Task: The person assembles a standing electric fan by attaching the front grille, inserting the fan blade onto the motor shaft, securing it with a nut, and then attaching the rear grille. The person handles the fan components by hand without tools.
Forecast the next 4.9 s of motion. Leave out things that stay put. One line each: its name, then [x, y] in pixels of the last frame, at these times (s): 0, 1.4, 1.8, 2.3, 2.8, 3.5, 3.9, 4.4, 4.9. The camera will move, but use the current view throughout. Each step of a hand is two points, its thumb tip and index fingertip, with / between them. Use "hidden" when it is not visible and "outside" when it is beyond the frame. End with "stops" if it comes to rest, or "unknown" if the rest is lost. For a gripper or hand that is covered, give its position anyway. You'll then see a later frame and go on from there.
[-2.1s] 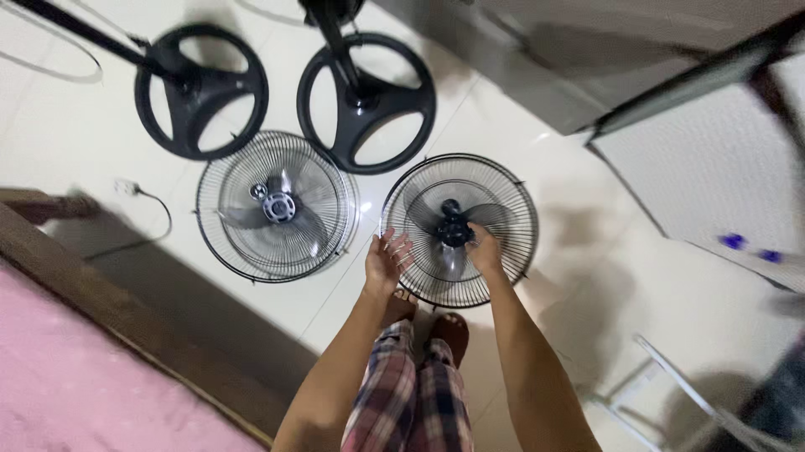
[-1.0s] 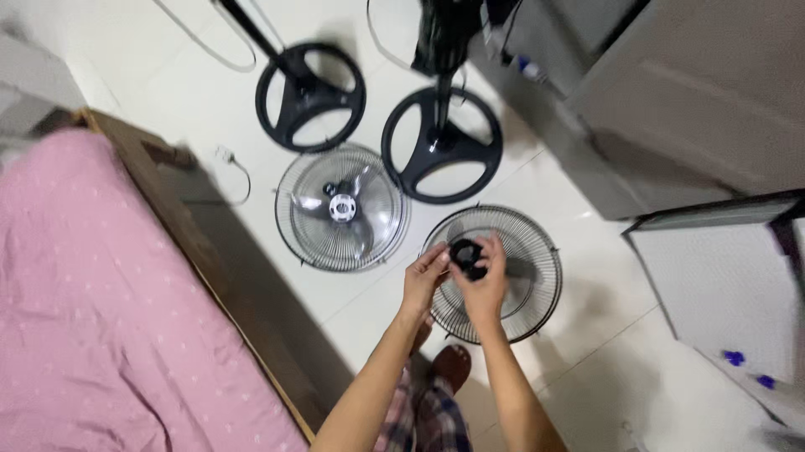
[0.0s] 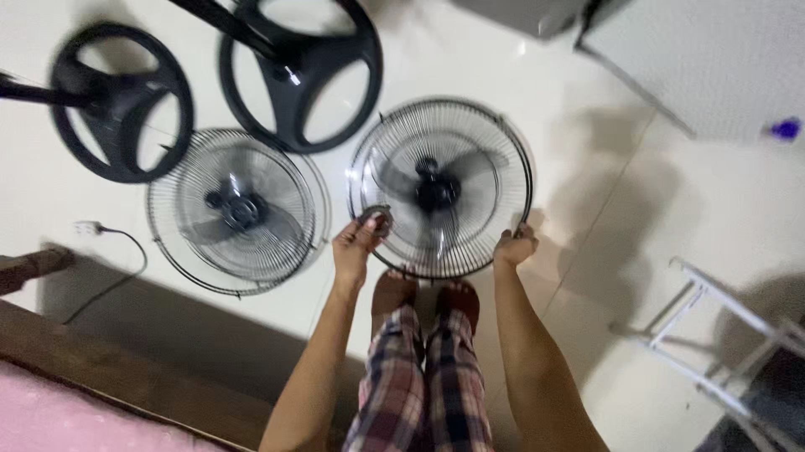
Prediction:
black wire rear fan grille: [439, 188] [426, 193] [379, 171] outside outside outside outside outside outside
black plastic ring nut: [376, 222] [252, 295] [135, 304] outside outside outside outside outside outside
left hand: [371, 221]/[377, 215] [256, 303]/[229, 315] [119, 297]/[115, 279] outside outside outside outside outside outside
right hand: [529, 229]/[528, 225] [649, 203]/[617, 154] [661, 62]/[610, 24] outside outside outside outside outside outside

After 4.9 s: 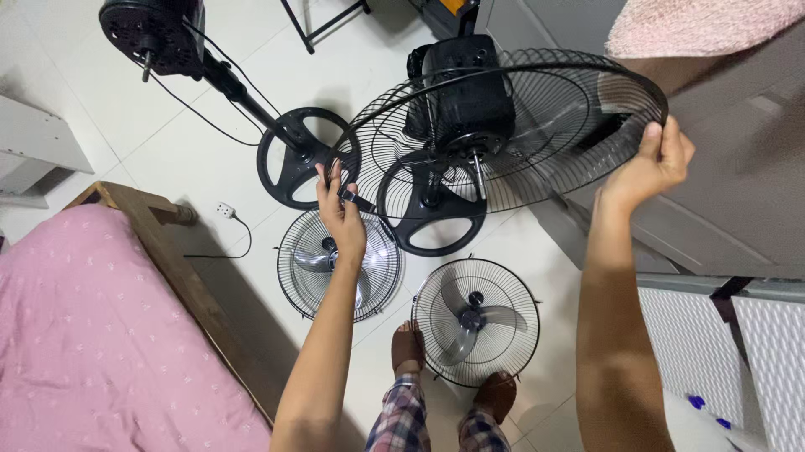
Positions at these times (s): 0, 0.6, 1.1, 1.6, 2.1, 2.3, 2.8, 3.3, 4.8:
black wire rear fan grille: [487, 141] [486, 139] [478, 158] [477, 157] [479, 200] [461, 233] [484, 186] [487, 154] [482, 132]
black plastic ring nut: [357, 200] [358, 199] [344, 213] [339, 207] [364, 174] [352, 194] [328, 235] [343, 193] [349, 171]
left hand: [352, 187]/[341, 165] [350, 190]/[339, 165] [341, 201]/[333, 183] [335, 191]/[331, 176] [357, 177]/[361, 148] [426, 173]/[439, 151] [330, 214]/[313, 189] [349, 175]/[350, 159] [349, 150]/[347, 134]
right hand: [653, 129]/[663, 116] [645, 128]/[660, 120] [646, 129]/[652, 129] [651, 133]/[660, 130] [598, 196]/[667, 177] [531, 186]/[573, 154] [659, 178]/[646, 182] [640, 170]/[625, 166] [450, 160]/[479, 146]

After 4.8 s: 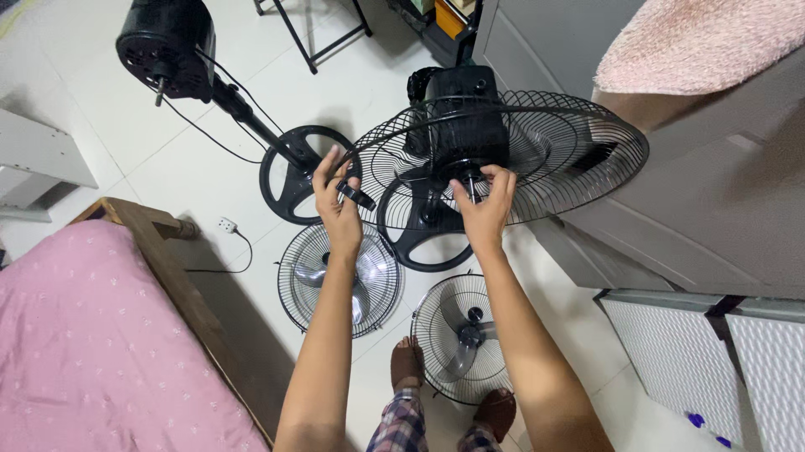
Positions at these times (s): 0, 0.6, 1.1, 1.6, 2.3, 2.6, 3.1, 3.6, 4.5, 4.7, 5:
black plastic ring nut: [356, 196] [443, 213] [464, 188] [467, 188] [504, 224] [498, 233] [477, 207] [479, 208] [479, 210] [476, 219] [479, 179]
left hand: [356, 175]/[354, 160] [441, 207]/[439, 188] [465, 187]/[457, 169] [444, 199]/[454, 162] [456, 191]/[459, 153] [459, 188]/[456, 153] [466, 198]/[461, 155] [459, 200]/[459, 156] [461, 198]/[460, 156] [459, 197]/[463, 153] [468, 196]/[463, 152]
right hand: [453, 185]/[481, 172] [476, 174]/[470, 168] [480, 191]/[480, 185] [487, 182]/[481, 180] [512, 230]/[505, 205] [509, 229]/[510, 219] [490, 199]/[492, 193] [491, 213]/[498, 190] [490, 220]/[495, 198] [487, 225]/[488, 207] [487, 189]/[491, 175]

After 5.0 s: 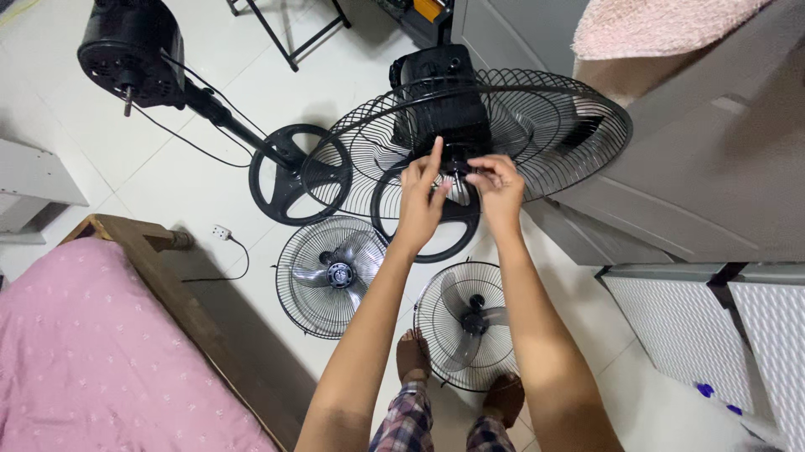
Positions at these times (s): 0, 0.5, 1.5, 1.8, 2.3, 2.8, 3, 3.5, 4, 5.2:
black plastic ring nut: [460, 168] [460, 159] [450, 166] [452, 168] [448, 165] [450, 162] [453, 175] [445, 159] stops
left hand: [449, 186]/[439, 142] [445, 172]/[440, 140] [324, 157]/[325, 136] [329, 147]/[329, 128] stops
right hand: [469, 178]/[472, 163] [469, 165]/[476, 156] [465, 166]/[468, 152] [469, 165]/[473, 156] [431, 170]/[459, 154] [438, 172]/[464, 152] [437, 179]/[465, 160] [428, 169]/[457, 150] [429, 165]/[462, 154] [425, 176]/[460, 154]

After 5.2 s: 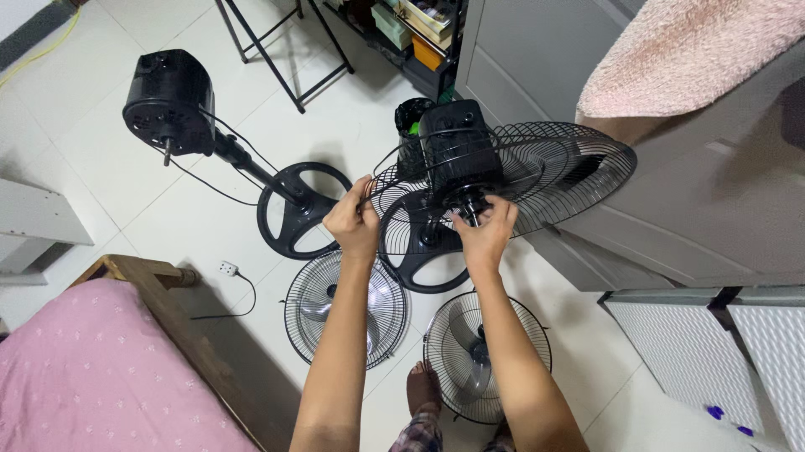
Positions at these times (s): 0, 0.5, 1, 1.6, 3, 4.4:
left hand: [362, 195]/[366, 176] [364, 191]/[366, 178] [363, 193]/[366, 176] [365, 190]/[366, 176] [365, 199]/[367, 179] [421, 180]/[416, 138]
right hand: [450, 216]/[484, 196] [445, 208]/[483, 194] [453, 207]/[484, 196] [463, 201]/[487, 204] [448, 203]/[484, 195] [446, 204]/[482, 186]

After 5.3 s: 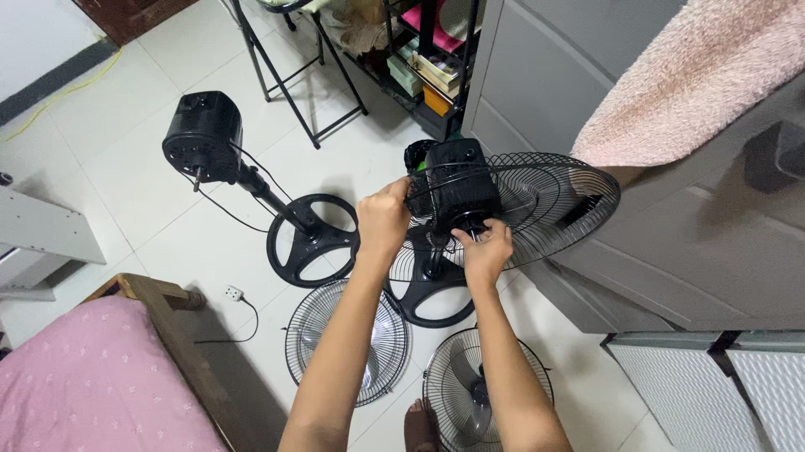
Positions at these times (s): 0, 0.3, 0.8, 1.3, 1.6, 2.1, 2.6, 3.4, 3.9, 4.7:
right hand: [453, 232]/[482, 223] [461, 231]/[486, 230] [477, 223]/[476, 236] [477, 247]/[487, 228] [453, 244]/[478, 223] [493, 222]/[465, 237] [455, 237]/[481, 221] [467, 230]/[485, 225] [481, 248]/[479, 234] [491, 222]/[482, 232]

